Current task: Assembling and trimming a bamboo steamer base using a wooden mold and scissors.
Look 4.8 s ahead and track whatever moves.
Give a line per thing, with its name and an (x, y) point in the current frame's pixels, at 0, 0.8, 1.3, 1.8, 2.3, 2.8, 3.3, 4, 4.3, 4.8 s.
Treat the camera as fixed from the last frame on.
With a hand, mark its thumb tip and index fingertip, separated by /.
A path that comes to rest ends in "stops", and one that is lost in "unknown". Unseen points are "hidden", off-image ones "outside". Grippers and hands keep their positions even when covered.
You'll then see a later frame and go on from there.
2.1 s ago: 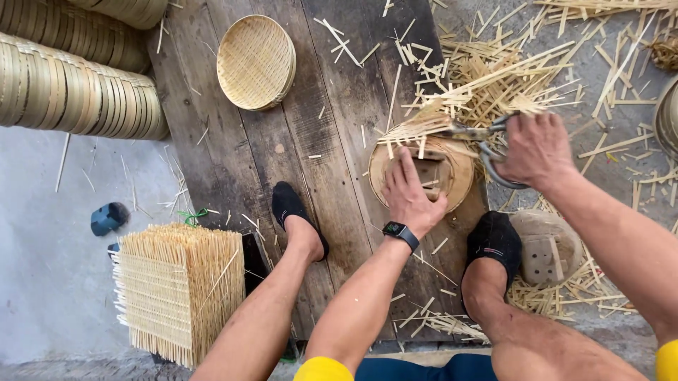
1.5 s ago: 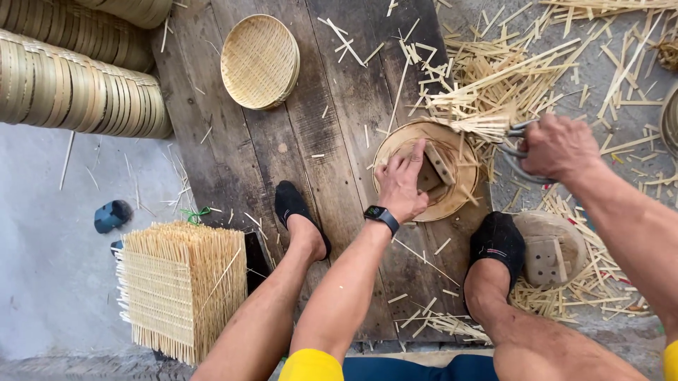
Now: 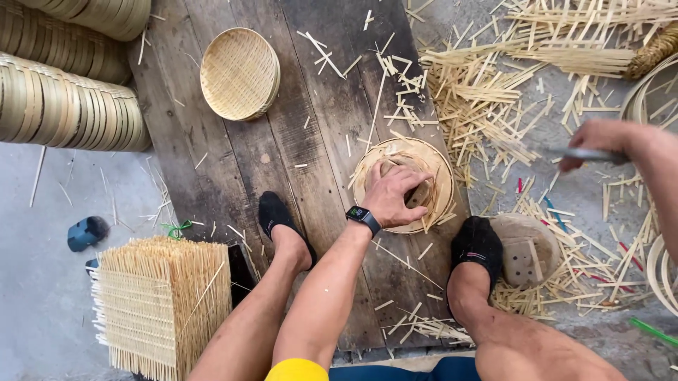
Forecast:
large metal scissors: (585, 156) (549, 60) (527, 119) stops
round wooden mold with block handle: (405, 185) (407, 190) (423, 189) (416, 193) (416, 194) (411, 183) (394, 192) (327, 252) (292, 258) (477, 173)
round woven bamboo tray: (405, 186) (404, 192) (421, 195) (416, 196) (420, 193) (415, 180) (396, 176) (370, 181) (378, 174) (250, 78)
left hand: (424, 211)/(430, 175) (391, 169)/(391, 157) (419, 150)/(412, 146) (372, 161)/(369, 165) (371, 182)/(368, 183) (389, 208)/(394, 208) (380, 182)/(374, 175) (326, 195)/(343, 192) (357, 216)/(345, 197) (273, 133)/(280, 117)
right hand: (560, 177)/(567, 170) (526, 95)/(567, 100) (459, 180)/(463, 175) (459, 189)/(467, 184) (463, 186)/(465, 185) (455, 196)/(454, 201) (413, 233)/(407, 164) (463, 229)/(498, 143) (501, 209)/(550, 140) (551, 207)/(556, 178)

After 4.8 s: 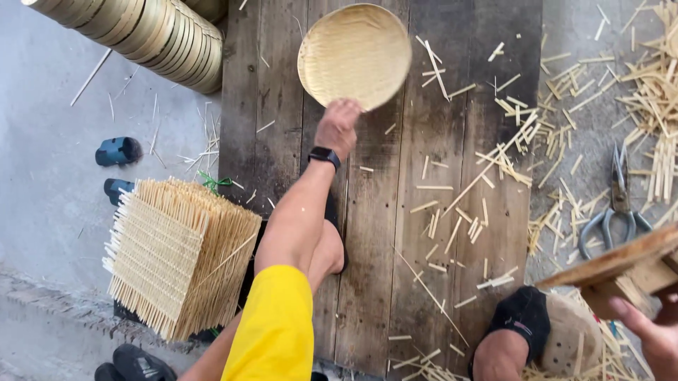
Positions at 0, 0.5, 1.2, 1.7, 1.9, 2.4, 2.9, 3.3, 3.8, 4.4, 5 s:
round wooden mold with block handle: (625, 270) (598, 242) (460, 273) (451, 266) (451, 264) (459, 271) (459, 271) hidden hidden hidden hidden
woven bamboo mat: hidden hidden (160, 268) (160, 268) (160, 268) (187, 241) (416, 161) (480, 215) (471, 210) (472, 203) (478, 203)
woven bamboo mat: (155, 259) (155, 259) (155, 259) (155, 244) (161, 198) (207, 198) (215, 206) stops
left hand: (348, 121)/(363, 108) (349, 109)/(349, 93) (341, 210)/(343, 172) (187, 255)/(188, 254) (187, 227)/(184, 220) (209, 229)/(202, 215) (361, 228)/(396, 215) (431, 233)/(413, 201) (414, 214)/(408, 201) (419, 211)/(378, 180) (419, 200)/(371, 174)
right hand: (612, 303)/(626, 276) (600, 309)/(626, 265) (540, 243)/(527, 232) (537, 250)/(521, 250) (534, 248)/(515, 253) (541, 252)/(521, 259) (629, 244)/(547, 229) (531, 239)/(535, 222) (641, 243)/(666, 240) outside outside

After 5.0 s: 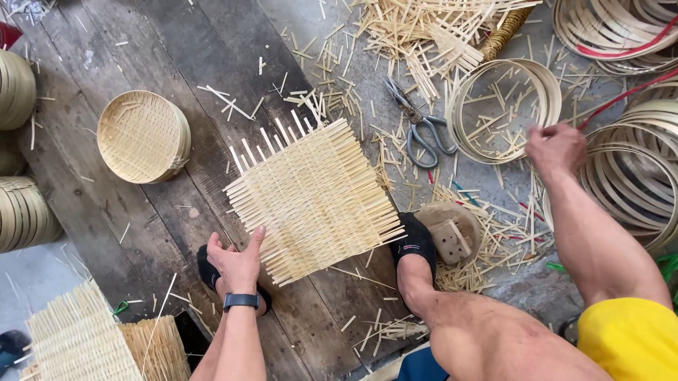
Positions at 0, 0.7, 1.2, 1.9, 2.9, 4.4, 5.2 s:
woven bamboo mat: (315, 199) (313, 232) (313, 232) (313, 232) (313, 232) (313, 232) (301, 218)
thin bamboo hoop: (500, 112) (490, 122) (340, 180) (341, 305) (285, 212) (317, 206) (322, 213)
bunch of bamboo hoops: (506, 111) (497, 123) stops
left hand: (261, 229)/(214, 235) (256, 225)/(217, 220) (336, 224)/(344, 207) (171, 237)/(227, 286) (193, 211)/(210, 228) (275, 231)/(270, 231) (277, 231)/(275, 229)
right hand: (533, 134)/(549, 138) (537, 124)/(544, 124) (355, 226)/(358, 199) (247, 277)/(240, 273) (323, 142)/(348, 169) (355, 180)/(360, 175) (360, 187)/(363, 176)

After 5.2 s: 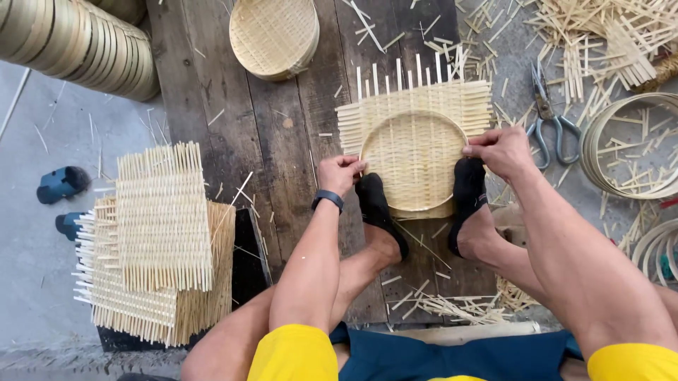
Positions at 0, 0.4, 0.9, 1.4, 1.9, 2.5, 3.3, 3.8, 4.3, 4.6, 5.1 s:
large metal scissors: (547, 116) (547, 116) (547, 116) (547, 116) (547, 116) (547, 116) (530, 113) (529, 156) (511, 148) (493, 138) (496, 135)
round wooden mold with block handle: (426, 212) hidden hidden hidden hidden hidden (418, 144) (417, 138) (419, 137) (419, 134) (419, 140)
woven bamboo mat: (415, 148) (420, 69) (426, 40) (432, 75) (427, 96) (427, 136) (517, 72) (523, 38) (502, 55) (500, 55) (491, 66)
thin bamboo hoop: (414, 161) (417, 140) (414, 142) (410, 155) (412, 162) (404, 156) (423, 140) stops
left hand: (363, 161)/(359, 158) (395, 105)/(392, 96) (401, 95)/(400, 97) (398, 100)/(389, 115) (386, 108)/(381, 128) (387, 114)/(377, 123) (408, 171)/(449, 113) (438, 139)/(421, 92) (446, 136)/(392, 110) (446, 138)/(395, 111) (447, 144)/(397, 115)
right hand: (466, 149)/(472, 140) (389, 191)/(390, 142) (414, 132)/(409, 110) (422, 100)/(420, 105) (433, 111)/(438, 131) (524, 96)/(526, 97) (523, 151)/(549, 134) (516, 174)/(533, 182) (504, 173)/(536, 162) (490, 162)/(520, 147) (495, 153)/(514, 148)

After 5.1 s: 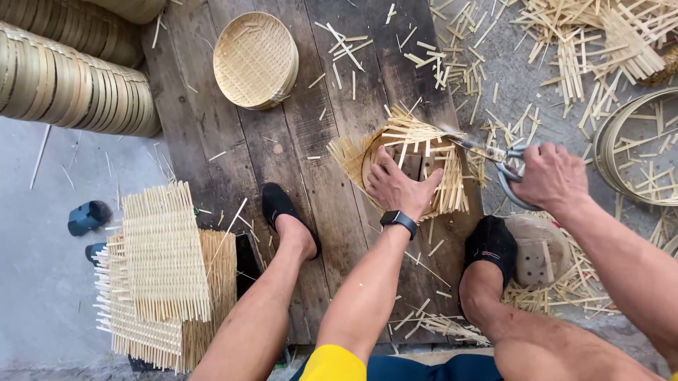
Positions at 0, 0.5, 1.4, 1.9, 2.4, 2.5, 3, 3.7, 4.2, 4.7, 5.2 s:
large metal scissors: (498, 158) (485, 156) (476, 169) (490, 162) (485, 153) (464, 154) (476, 157) (484, 150) (476, 156) (479, 155) (553, 135)
round wooden mold with block handle: (411, 167) (421, 175) (419, 182) (413, 178) (416, 181) (423, 184) (420, 184) (406, 177) (412, 181) (412, 185) (420, 196)
woven bamboo mat: (405, 166) (417, 176) (414, 179) (409, 177) (413, 181) (419, 183) (416, 182) (406, 177) (411, 183) (410, 186) (421, 196)
thin bamboo hoop: (408, 169) (419, 177) (417, 182) (411, 178) (415, 181) (422, 183) (418, 183) (406, 177) (411, 183) (410, 186) (421, 196)
left hand: (437, 174)/(381, 147) (440, 190)/(397, 144) (425, 216)/(424, 151) (416, 202)/(419, 148) (436, 203)/(420, 152) (445, 198)/(427, 153) (419, 212)/(437, 178) (424, 192)/(372, 156) (406, 201)/(395, 145) (397, 205)/(421, 159) (398, 149)/(391, 144)
right hand: (501, 174)/(526, 166) (493, 160)/(517, 141) (486, 172)/(509, 142) (497, 158)/(517, 143) (503, 162)/(503, 142) (484, 165)/(499, 134) (494, 158)/(516, 165) (491, 162)/(514, 142) (484, 161)/(506, 140) (501, 163)/(510, 153) (484, 167)/(500, 154)

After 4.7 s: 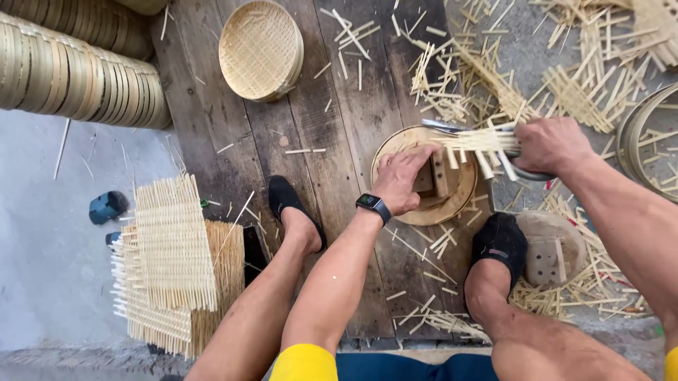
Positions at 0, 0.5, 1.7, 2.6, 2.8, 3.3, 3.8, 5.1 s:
large metal scissors: (496, 142) (578, 120) (578, 120) (578, 120) (578, 120) (578, 120) (578, 120) hidden
round wooden mold with block handle: (425, 175) (434, 185) (435, 187) (451, 179) (448, 175) (539, 165) (529, 172) (453, 159)
woven bamboo mat: (424, 176) (435, 185) (438, 188) (443, 161) (441, 160) (389, 177) (383, 117) (206, 78)
thin bamboo hoop: (424, 176) (435, 185) (438, 188) (443, 161) (441, 160) (389, 177) (383, 117) (206, 78)
left hand: (410, 195)/(434, 147) (411, 137)/(404, 132) (389, 194)/(392, 192) (429, 185)/(418, 158) (418, 165)/(418, 148) (346, 156)/(342, 155) (374, 165)/(382, 153) (307, 200)/(313, 183)
right hand: (521, 150)/(531, 139) (503, 154)/(520, 140) (488, 182)/(486, 182) (449, 185)/(448, 168) (448, 184)/(451, 171) (576, 177)/(541, 157) (560, 181)/(540, 155) (491, 158)/(476, 142)

